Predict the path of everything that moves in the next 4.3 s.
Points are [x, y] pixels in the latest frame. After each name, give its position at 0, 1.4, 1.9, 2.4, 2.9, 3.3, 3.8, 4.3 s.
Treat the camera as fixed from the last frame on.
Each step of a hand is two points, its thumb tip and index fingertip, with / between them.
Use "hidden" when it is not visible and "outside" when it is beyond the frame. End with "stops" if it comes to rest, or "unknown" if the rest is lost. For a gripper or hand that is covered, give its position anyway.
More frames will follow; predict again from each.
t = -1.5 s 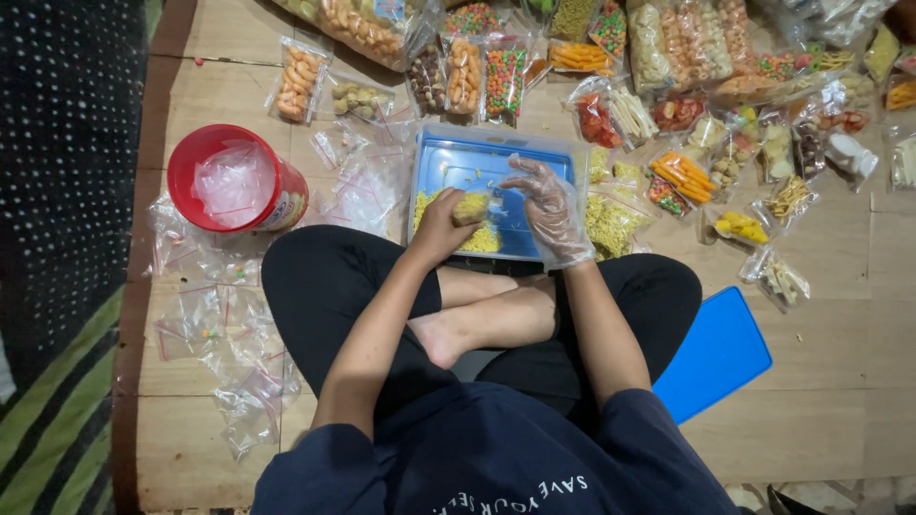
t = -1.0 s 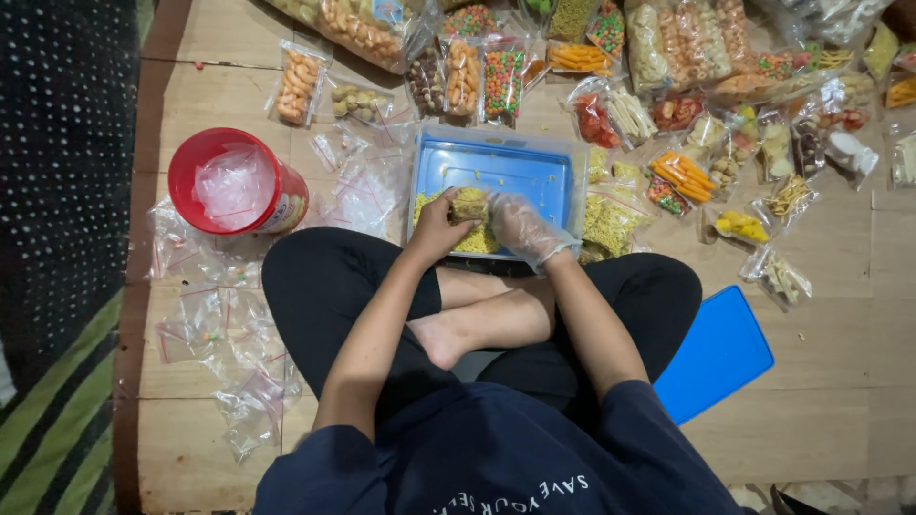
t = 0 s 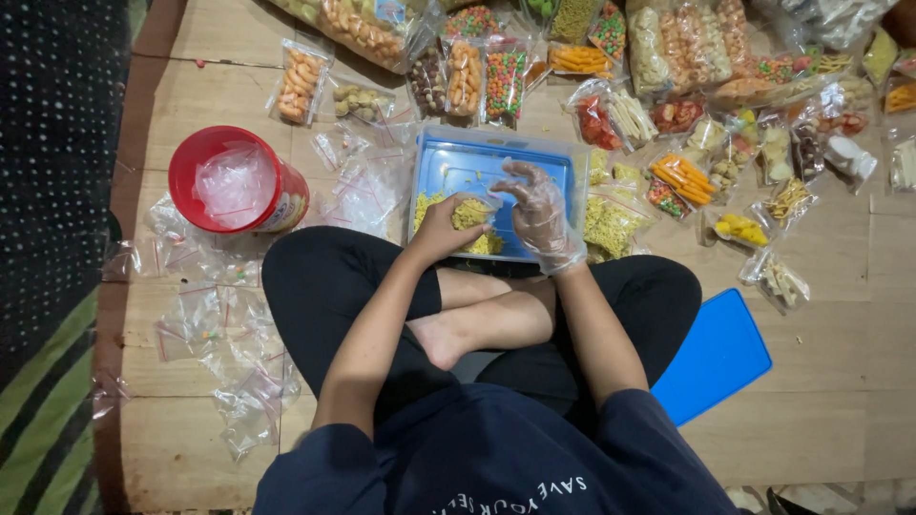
small clear zip bag of yellow noodle bits: [472, 213] [472, 215] [491, 208] [492, 210] [482, 224] stops
left hand: [482, 226]/[477, 201] [478, 230]/[468, 204] [488, 232]/[479, 190] [482, 215]/[480, 189] [480, 215]/[479, 202] [473, 205]/[473, 202] [473, 202]/[475, 207] [476, 210]/[476, 209]
right hand: [523, 204]/[490, 192] [505, 214]/[488, 217] [494, 208]/[506, 206] [498, 217]/[511, 212] [488, 223]/[499, 219] [493, 210]/[501, 194] [493, 209]/[504, 210] [485, 211]/[496, 216]

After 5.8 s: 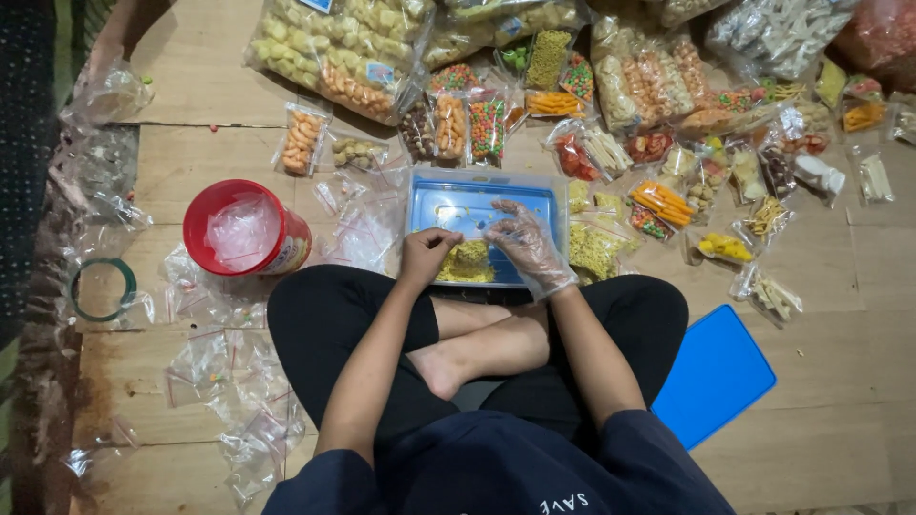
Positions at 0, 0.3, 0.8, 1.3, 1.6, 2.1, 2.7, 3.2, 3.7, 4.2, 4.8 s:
small clear zip bag of yellow noodle bits: [469, 253] [469, 251] [502, 229] [609, 252] [609, 252] [609, 252] [609, 252] hidden hidden hidden hidden
small clear zip bag with red seal line: hidden hidden hidden hidden hidden hidden hidden hidden [362, 217] [381, 182] [471, 264]
left hand: [457, 233]/[458, 239] [461, 235]/[461, 229] [465, 248]/[460, 222] [310, 207]/[303, 193] [367, 228]/[363, 212] [383, 247]/[374, 220] [397, 248]/[384, 228] [378, 206]/[380, 191] [383, 254]/[387, 228] [380, 197]/[375, 163] [465, 260]/[461, 254]
right hand: [483, 235]/[491, 237] [482, 235]/[489, 239] [512, 221]/[521, 226] [635, 220]/[642, 226] [647, 217]/[657, 209] [643, 210]/[648, 205] [635, 209]/[642, 203] [602, 205]/[607, 198] [581, 215]/[582, 207] [543, 226]/[542, 220] [478, 263]/[482, 260]

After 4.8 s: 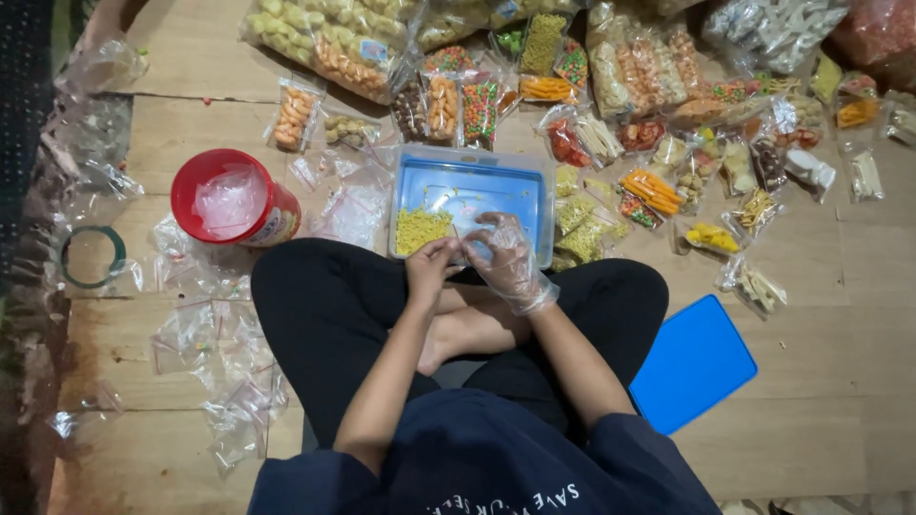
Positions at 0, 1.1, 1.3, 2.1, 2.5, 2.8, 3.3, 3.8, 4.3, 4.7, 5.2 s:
small clear zip bag with red seal line: [458, 246] [460, 243] [460, 242] [461, 239] [462, 236] [460, 237] [457, 237] [419, 225] [421, 225] [444, 223] [460, 216]
left hand: [453, 244]/[449, 239] [458, 242]/[447, 236] [456, 241]/[449, 235] [466, 241]/[464, 236] [460, 243]/[457, 240] [467, 265]/[461, 220] [470, 261]/[461, 222] [435, 235]/[418, 199] [434, 229]/[416, 198] [461, 232]/[445, 196] [476, 228]/[461, 196]
right hand: [464, 243]/[468, 240] [464, 238]/[481, 254] [465, 237]/[480, 248] [460, 244]/[469, 246] [464, 236]/[474, 238] [467, 241]/[471, 242] [469, 239]/[470, 245] [486, 224]/[489, 223] [426, 236]/[443, 241] [471, 229]/[476, 223] [476, 216]/[480, 207]

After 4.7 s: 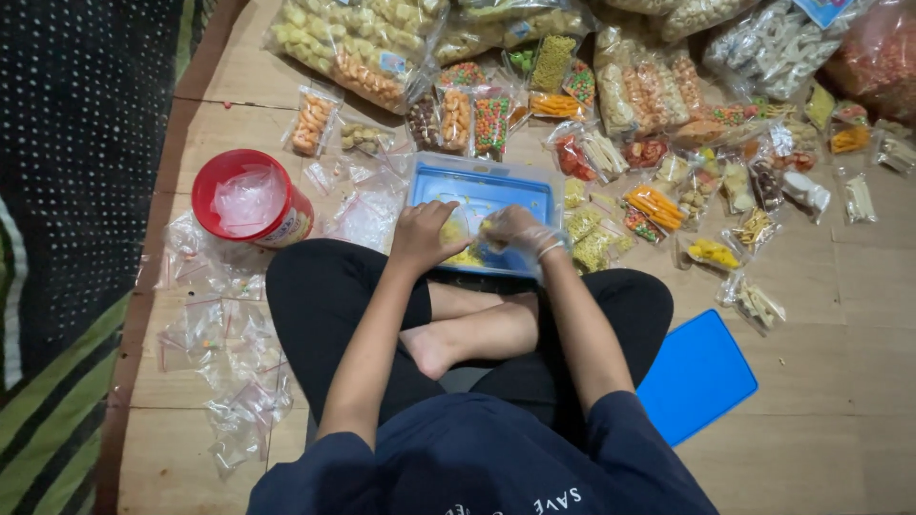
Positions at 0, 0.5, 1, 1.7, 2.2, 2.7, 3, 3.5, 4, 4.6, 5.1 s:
small clear zip bag with red seal line: [455, 230] [471, 225] [473, 224] [469, 220] [448, 217] [449, 220] [468, 226] stops
right hand: [480, 238]/[485, 233] [487, 225]/[490, 216] [490, 211]/[490, 211] [485, 217]/[477, 207] [463, 227]/[470, 220] [474, 254]/[471, 242] [494, 226]/[497, 219] [483, 211]/[483, 213] [487, 217]/[476, 199] [488, 213]/[480, 203] [483, 220]/[483, 213]

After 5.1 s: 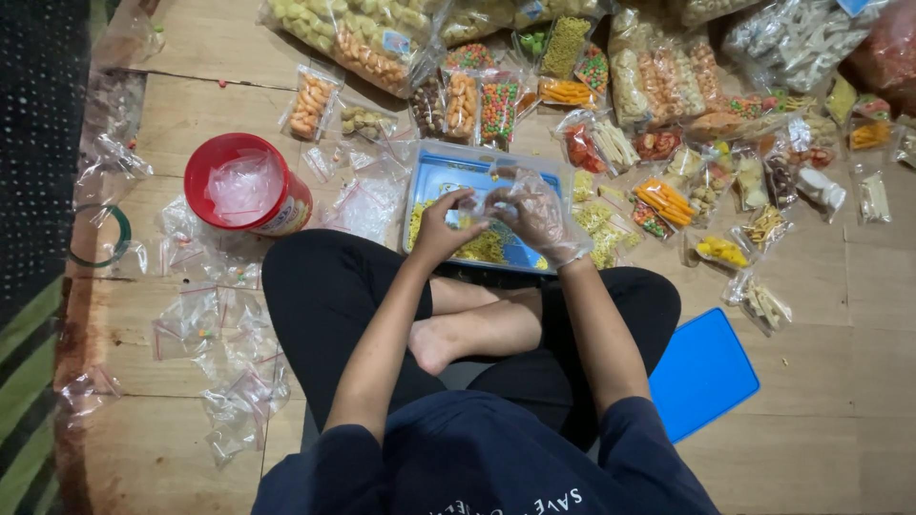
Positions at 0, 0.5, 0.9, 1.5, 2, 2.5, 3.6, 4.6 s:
small clear zip bag with red seal line: [469, 215] [477, 222] [451, 209] [453, 214] [464, 218] [464, 219] [453, 213] [425, 202]
left hand: [486, 226]/[475, 197] [489, 219]/[487, 214] [473, 218]/[460, 190] [473, 232]/[455, 190] [473, 232]/[466, 201] [473, 231]/[467, 200] [468, 227]/[451, 195] [445, 196]/[427, 185]
right hand: [487, 212]/[488, 205] [482, 208]/[481, 202] [500, 216]/[521, 222] [463, 251]/[474, 246] [492, 217]/[493, 206] [475, 211]/[483, 209] [495, 218]/[489, 205] [440, 205]/[443, 181]

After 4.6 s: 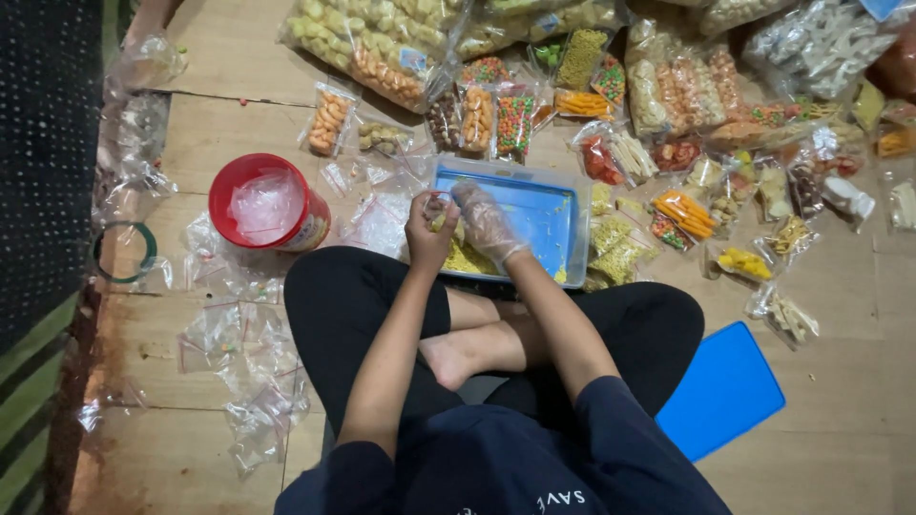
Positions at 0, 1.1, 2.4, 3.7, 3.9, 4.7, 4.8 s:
small clear zip bag with red seal line: [437, 212] [442, 212] [455, 219] [477, 229] stops
left hand: [457, 206]/[438, 194] [461, 209]/[441, 194] [480, 224]/[457, 199] [490, 244]/[481, 210] stops
right hand: [452, 213]/[454, 189] [542, 219]/[541, 196] [477, 262]/[481, 255] [493, 215]/[495, 216] [497, 218]/[485, 210] [500, 207]/[490, 190] [505, 207]/[491, 190]

